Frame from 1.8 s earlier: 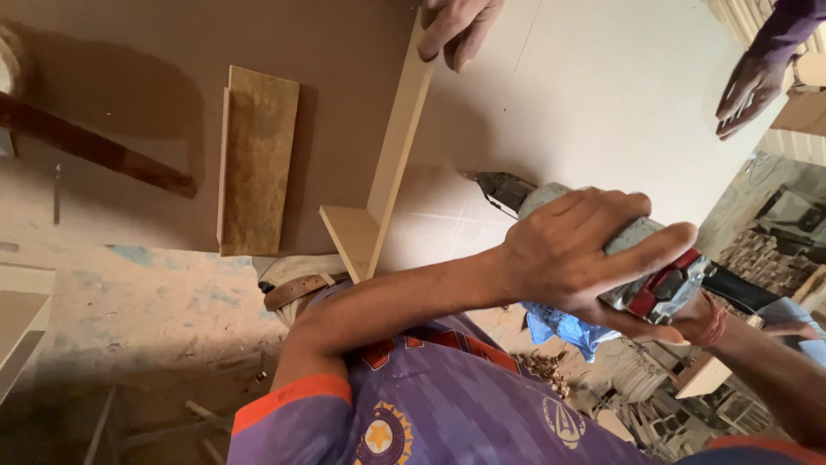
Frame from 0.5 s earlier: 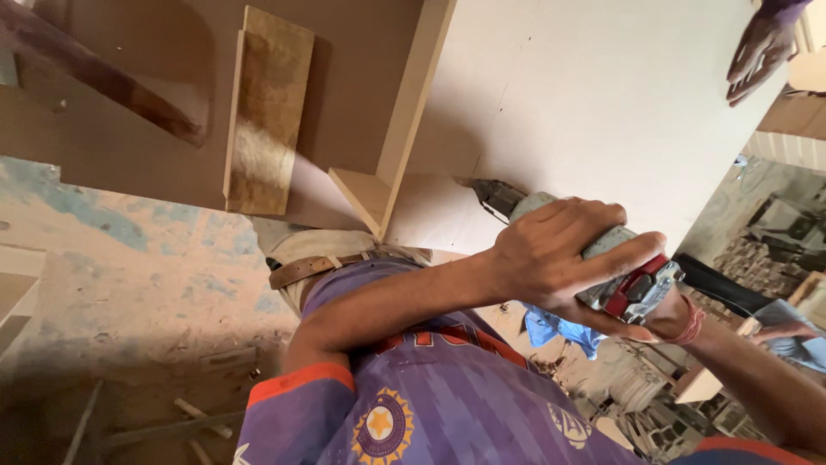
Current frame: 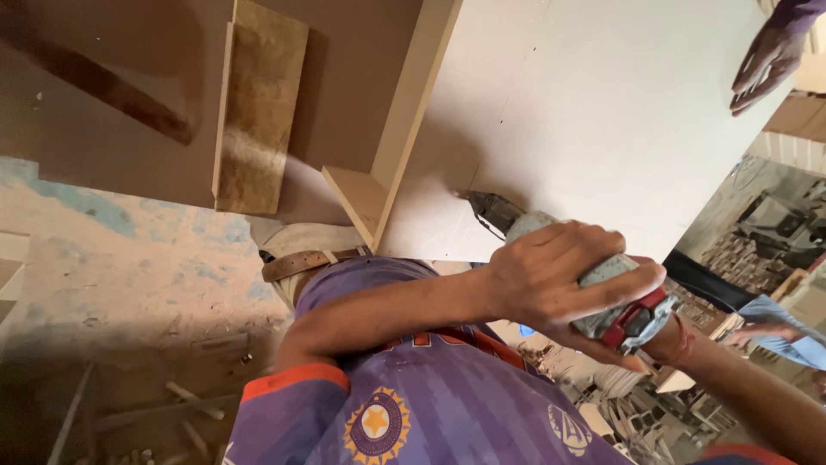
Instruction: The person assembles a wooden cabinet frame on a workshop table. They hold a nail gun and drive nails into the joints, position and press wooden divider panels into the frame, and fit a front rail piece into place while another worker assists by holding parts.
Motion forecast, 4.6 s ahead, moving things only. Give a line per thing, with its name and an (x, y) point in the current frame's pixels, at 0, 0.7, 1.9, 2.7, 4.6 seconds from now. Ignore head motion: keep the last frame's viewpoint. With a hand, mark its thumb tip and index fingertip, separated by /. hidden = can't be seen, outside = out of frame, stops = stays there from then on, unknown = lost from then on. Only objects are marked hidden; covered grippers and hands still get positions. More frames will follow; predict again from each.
grey pneumatic nail gun: (583, 271) (593, 321) (436, 361) (430, 353) (494, 351)
wooden cabinet frame: (574, 116) (574, 116) (554, 157) (610, 103) hidden
left hand: (629, 369)/(649, 269) (584, 351)/(617, 260) (303, 164)/(284, 133) (176, 158)/(164, 161) unknown
right hand: (574, 343)/(551, 308) (550, 308)/(544, 259) (415, 342)/(416, 339) (403, 334)/(400, 337) (471, 317)/(464, 326)

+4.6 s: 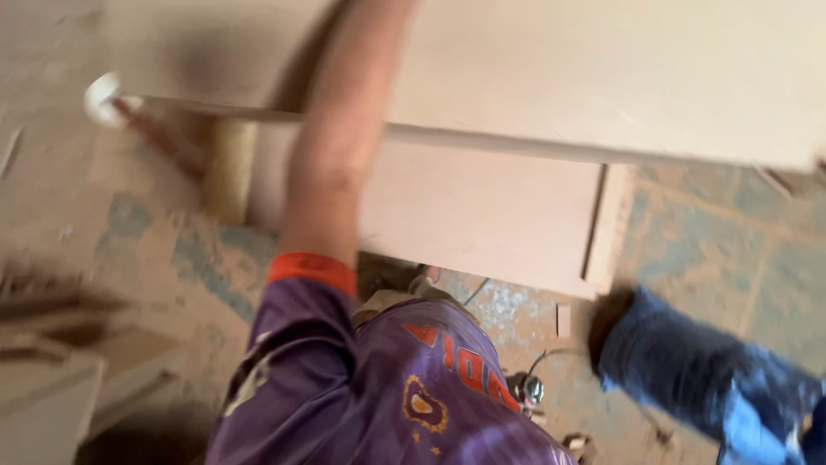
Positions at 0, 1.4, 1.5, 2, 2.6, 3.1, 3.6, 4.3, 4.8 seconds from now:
grey pneumatic nail gun: (525, 389) (622, 350) (634, 329) (612, 284) (579, 263) stops
wooden cabinet frame: hidden (446, 121) (451, 123) (463, 118) (466, 126) (481, 96) (475, 91) (452, 90) (455, 78)
right hand: (507, 359)/(503, 374) (617, 354)/(615, 350) (636, 324)/(632, 320) (609, 277)/(616, 270) (596, 237)/(621, 236) (561, 231)/(604, 260) (445, 171)/(459, 161) (375, 187)/(373, 178) (386, 191)/(394, 185)

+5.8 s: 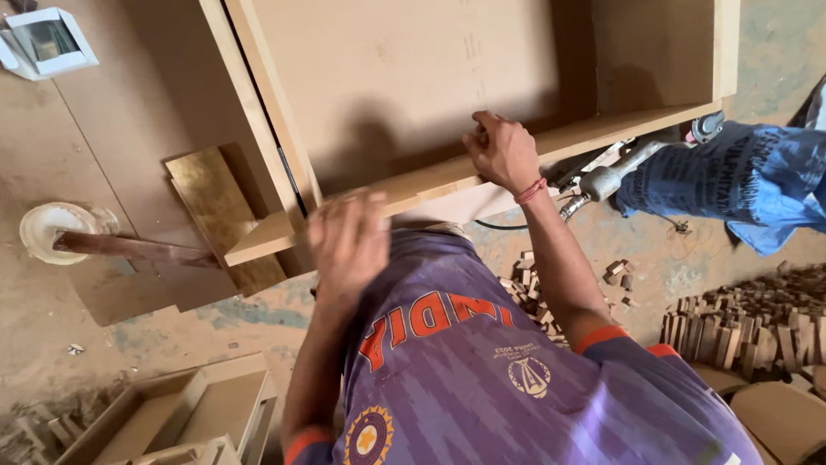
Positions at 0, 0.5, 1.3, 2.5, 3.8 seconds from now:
wooden cabinet frame: (471, 71) (463, 66) (476, 3) outside outside
left hand: (376, 218)/(373, 194) (409, 212)/(417, 197) (422, 199)/(414, 157) (383, 165)/(373, 161) (388, 154)/(378, 162)
right hand: (467, 137)/(475, 119) (464, 138)/(477, 118) (460, 131)/(472, 110) (348, 93)/(339, 90) (382, 137)/(363, 136)

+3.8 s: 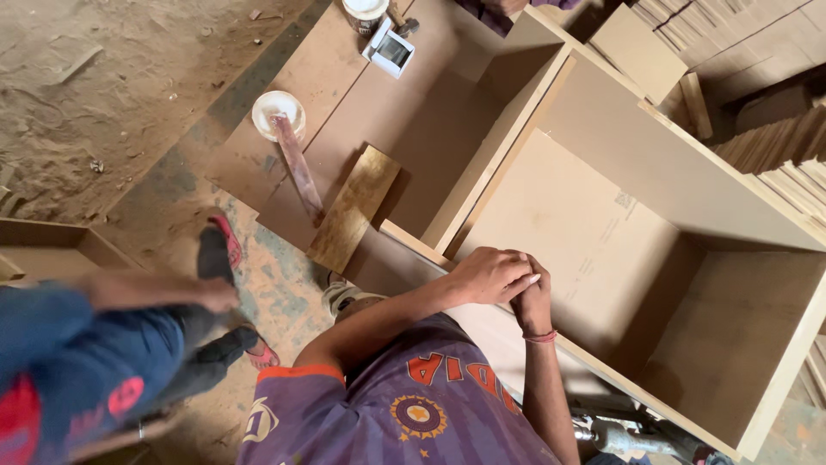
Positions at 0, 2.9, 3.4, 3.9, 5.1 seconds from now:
left hand: (533, 279)/(517, 277) (170, 283)/(174, 285) (181, 281)/(182, 279) (201, 265)/(201, 269) (316, 261)/(318, 258)

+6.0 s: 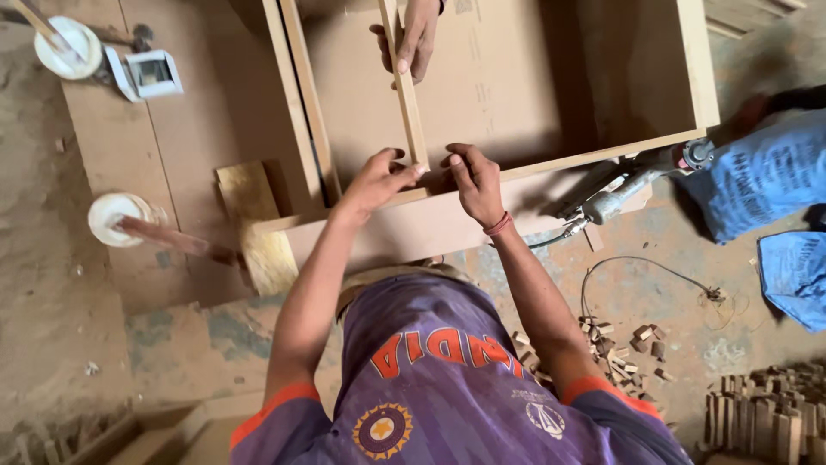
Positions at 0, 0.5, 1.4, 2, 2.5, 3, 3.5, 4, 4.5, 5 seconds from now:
narrow wooden rail: (401, 71) (395, 106) (394, 96) (391, 108) (386, 118) (380, 134) (379, 150) (383, 159) (383, 165) (373, 169)
left hand: (423, 169)/(408, 161) (420, 188)/(410, 174) (425, 194)/(409, 176) (423, 193)/(405, 182) (422, 196)/(412, 183) (421, 203)/(405, 192) (419, 210)/(400, 196) (422, 210)/(408, 196) (422, 199)/(412, 187) (412, 200)/(407, 192)
right hand: (452, 155)/(450, 148) (445, 163)/(444, 155) (444, 166)/(448, 156) (442, 168)/(447, 158) (442, 170)/(445, 159) (440, 175)/(443, 163) (447, 183)/(440, 169) (442, 186)/(431, 171) (443, 184)/(431, 168) (627, 172)/(635, 165)

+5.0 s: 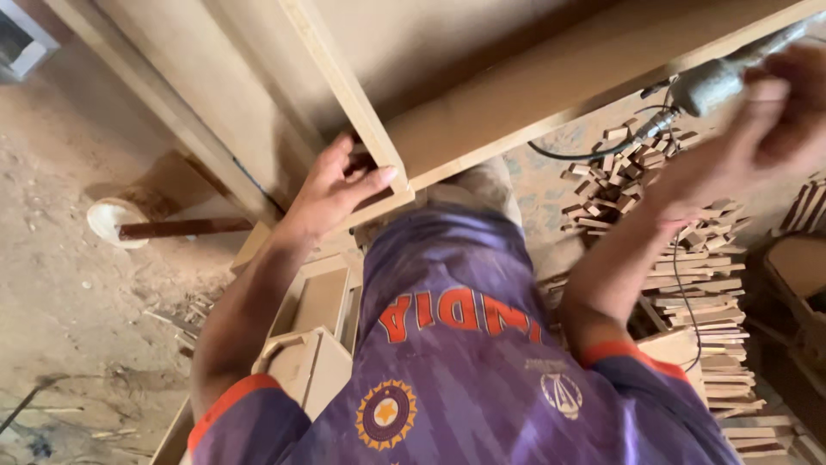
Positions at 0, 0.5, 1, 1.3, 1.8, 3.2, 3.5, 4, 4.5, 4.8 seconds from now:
grey pneumatic nail gun: (738, 72) (726, 97) (708, 110) (674, 137) (669, 142) (418, 261) (415, 276) (416, 282) (413, 254) (410, 247)
narrow wooden rail: (341, 78) (341, 90) (342, 97) (337, 90) (335, 87) (317, 40) outside (290, 19) (318, 32) (320, 31)
left hand: (389, 173)/(383, 146) (387, 183)/(383, 153) (385, 183)/(379, 149) (385, 181)/(381, 149) (384, 178)/(379, 146) (381, 148)/(381, 133) (376, 159)/(380, 144) (376, 162)/(377, 142) (382, 145)/(382, 127) (379, 139)/(380, 118)
right hand: (746, 76)/(768, 54) (725, 16)/(730, 6) (706, 38)/(720, 24) (686, 108)/(714, 95) (649, 142)/(670, 138) (383, 263)/(380, 253) (385, 271)/(399, 251) (380, 277)/(387, 258) (378, 260)/(373, 247) (377, 255)/(372, 242)

